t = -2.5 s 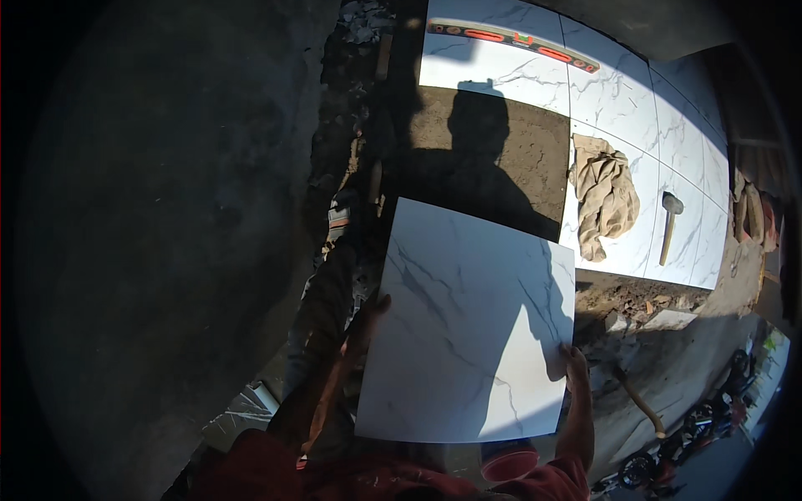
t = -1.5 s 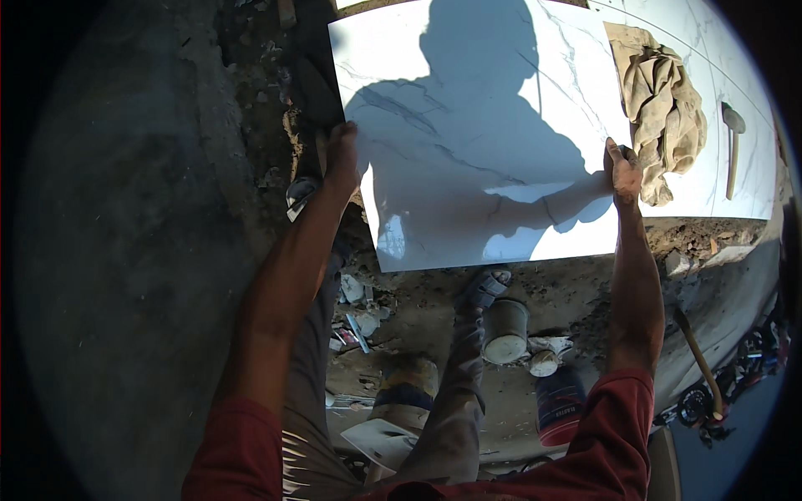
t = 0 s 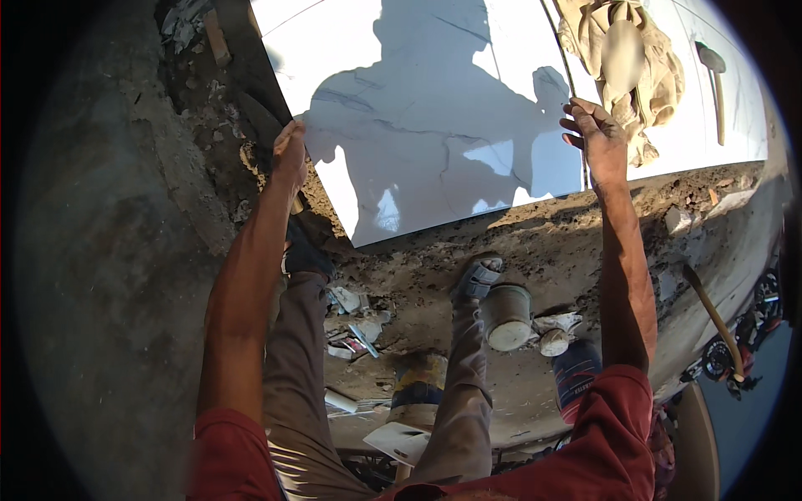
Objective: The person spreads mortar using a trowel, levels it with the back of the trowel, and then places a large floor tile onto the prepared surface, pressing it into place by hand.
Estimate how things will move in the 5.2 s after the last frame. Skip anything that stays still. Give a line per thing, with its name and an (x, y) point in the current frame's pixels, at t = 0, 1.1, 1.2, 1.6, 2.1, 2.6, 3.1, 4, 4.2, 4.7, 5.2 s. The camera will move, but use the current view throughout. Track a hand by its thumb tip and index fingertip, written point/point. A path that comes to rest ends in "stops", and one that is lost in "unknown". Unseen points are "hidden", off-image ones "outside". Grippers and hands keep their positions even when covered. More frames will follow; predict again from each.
large white marble-pattern floor tile with brown back: (432, 113) (424, 110) (417, 118) (431, 116) (415, 98) (400, 82) (412, 87) (439, 99) (408, 97) (432, 99) (434, 131)
left hand: (303, 121)/(308, 118) (341, 144)/(302, 112) (351, 145)/(311, 116) (358, 141)/(316, 110) (365, 150)/(316, 112) (365, 145)/(315, 104) (363, 150)/(312, 111) (368, 220)/(354, 211) (354, 226)/(349, 225) (352, 220)/(360, 221) (307, 271)/(325, 279)
right hand: (577, 108)/(573, 102) (518, 146)/(548, 122) (459, 123)/(489, 76) (522, 127)/(544, 107) outside outside (469, 34)/(490, 6) (567, 187)/(567, 180) (568, 183)/(560, 179) (573, 176)/(564, 173) (625, 227)/(626, 213)

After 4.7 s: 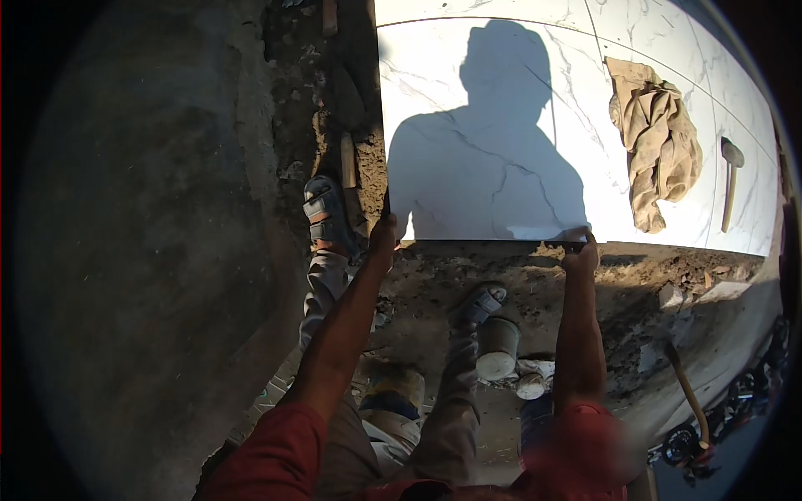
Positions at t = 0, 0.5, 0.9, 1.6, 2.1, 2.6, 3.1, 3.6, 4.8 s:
large white marble-pattern floor tile with brown back: (491, 132) (500, 151) (534, 60) (534, 45) (469, 111) (260, 114) (232, 112) (200, 122) (205, 117)
left hand: (390, 212)/(395, 216) (351, 233)/(362, 248) (238, 52)/(252, 69) (324, 20)/outside (233, 306)/(222, 260) (198, 286)/(195, 274) (173, 219)/(171, 216) (134, 217)/(123, 208) (158, 256)/(145, 229)
right hand: (588, 229)/(581, 225) (627, 266)/(629, 258) unknown

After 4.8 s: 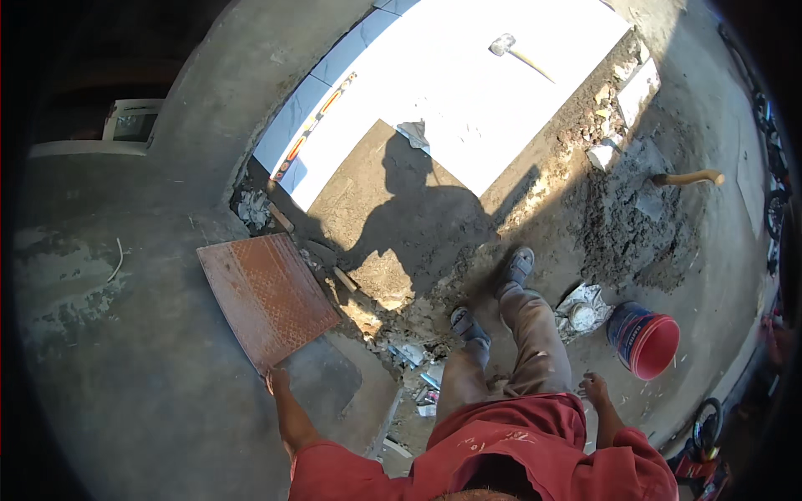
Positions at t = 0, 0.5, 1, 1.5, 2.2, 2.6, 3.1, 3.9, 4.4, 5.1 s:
hoe with wooden handle: (683, 179) (683, 179) (673, 210) (687, 179) (672, 206) (690, 200) (654, 223) (564, 268) (689, 188) (695, 195)
left hand: (278, 367)/(264, 360) (544, 283)/(536, 285) (698, 208)/(694, 218) (695, 209)/(685, 201) (693, 246)/(677, 236) (711, 225)/(695, 208) (661, 274)/(655, 243) (475, 355)/(479, 333) (671, 231)/(665, 224) (714, 244)/(702, 243)
right hand: (584, 381)/(584, 374) (726, 212)/(725, 217) (670, 192)/(670, 192) (688, 169)/(689, 168) (669, 205)/(668, 204) (673, 196)/(670, 197) (652, 206)/(644, 211) (576, 242)/(572, 243) (686, 185)/(687, 187) (679, 205)/(678, 207)

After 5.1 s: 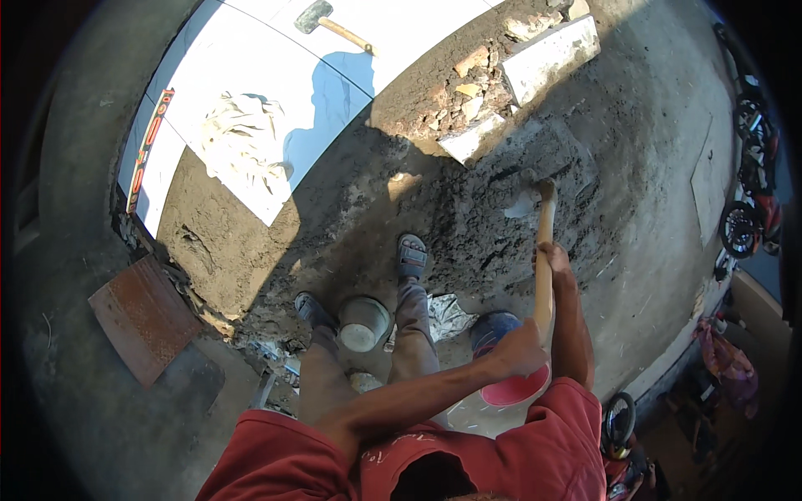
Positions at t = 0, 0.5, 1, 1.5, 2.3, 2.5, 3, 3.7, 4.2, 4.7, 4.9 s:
hoe with wooden handle: (544, 261) (423, 354) (167, 395) (501, 300) (532, 191) (511, 211) (536, 207) (493, 216) stops
pointed trowel with wooden handle: (164, 298) (164, 298) (164, 298) (164, 298) (164, 298) (164, 298) (164, 298) (168, 289) (162, 303) (231, 255) (209, 275)
left hand: (542, 351)/(526, 339) (297, 469)/(307, 434) (155, 450)/(146, 432) (437, 385)/(432, 371) (210, 459)/(209, 455) (209, 445)/(210, 443) (240, 433)/(238, 428) (174, 463)/(162, 464) (175, 460)/(165, 460) (170, 457)/(164, 457) (170, 455)/(163, 454)
right hand: (537, 244)/(537, 244) (495, 264)/(492, 268) (212, 334)/(211, 330) (527, 252)/(529, 253) (550, 211)/(550, 199) (545, 242)/(549, 230) (576, 238)/(573, 212) (200, 297)/(194, 292) (200, 295)/(196, 288) (276, 263)/(286, 250) (248, 267)/(255, 254)

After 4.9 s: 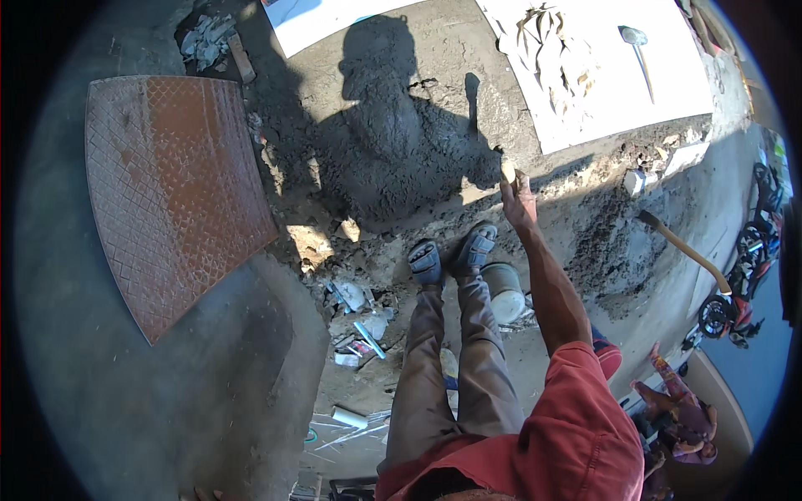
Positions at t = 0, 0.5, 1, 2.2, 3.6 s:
pointed trowel with wooden handle: (505, 163) (461, 104) (519, 121) (513, 132) (504, 99)
left hand: (214, 490)/(196, 488) (199, 474)/(180, 471) (202, 462)/(185, 460) (197, 468)/(180, 452) (207, 458)/(187, 455)
right hand: (508, 182)/(518, 173) (481, 131)/(484, 114) (494, 163)/(499, 165) (498, 168)/(508, 161) (509, 117)/(511, 117)

